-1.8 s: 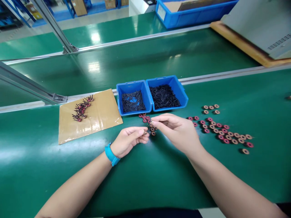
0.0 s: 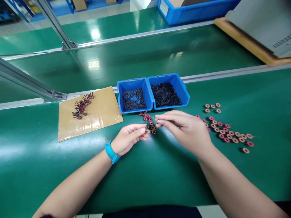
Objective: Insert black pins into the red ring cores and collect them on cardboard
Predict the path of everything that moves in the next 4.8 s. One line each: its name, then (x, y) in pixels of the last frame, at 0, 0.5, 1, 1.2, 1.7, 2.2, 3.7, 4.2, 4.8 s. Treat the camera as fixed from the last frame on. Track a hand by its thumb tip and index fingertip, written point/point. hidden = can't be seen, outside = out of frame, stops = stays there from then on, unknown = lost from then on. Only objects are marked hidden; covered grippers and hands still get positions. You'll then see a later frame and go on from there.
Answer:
wound ring core with black pins: (147, 128) (145, 129) (145, 128) (146, 128) (136, 125) (95, 123) (89, 116) stops
wound ring core with wire leads: hidden hidden hidden hidden hidden hidden (136, 123) (140, 128) (138, 127)
black pin: (147, 126) (144, 125) (144, 125) (143, 125) (133, 121) (95, 119) (88, 113) stops
black pin: hidden hidden hidden hidden hidden hidden (137, 98) (148, 120) hidden
left hand: (145, 130)/(147, 126) (144, 129)/(147, 126) (144, 128)/(147, 126) (145, 130)/(147, 126) (136, 126)/(138, 120) (96, 124)/(95, 121) (138, 127)/(136, 123) (140, 130)/(142, 125) (138, 127)/(141, 124)
right hand: (161, 121)/(154, 120) (159, 121)/(156, 121) (157, 123)/(155, 122) (152, 124)/(152, 115) (156, 111)/(153, 96) (135, 100)/(134, 101) (141, 100)/(136, 98) (150, 122)/(149, 119) (148, 100)/(146, 92)

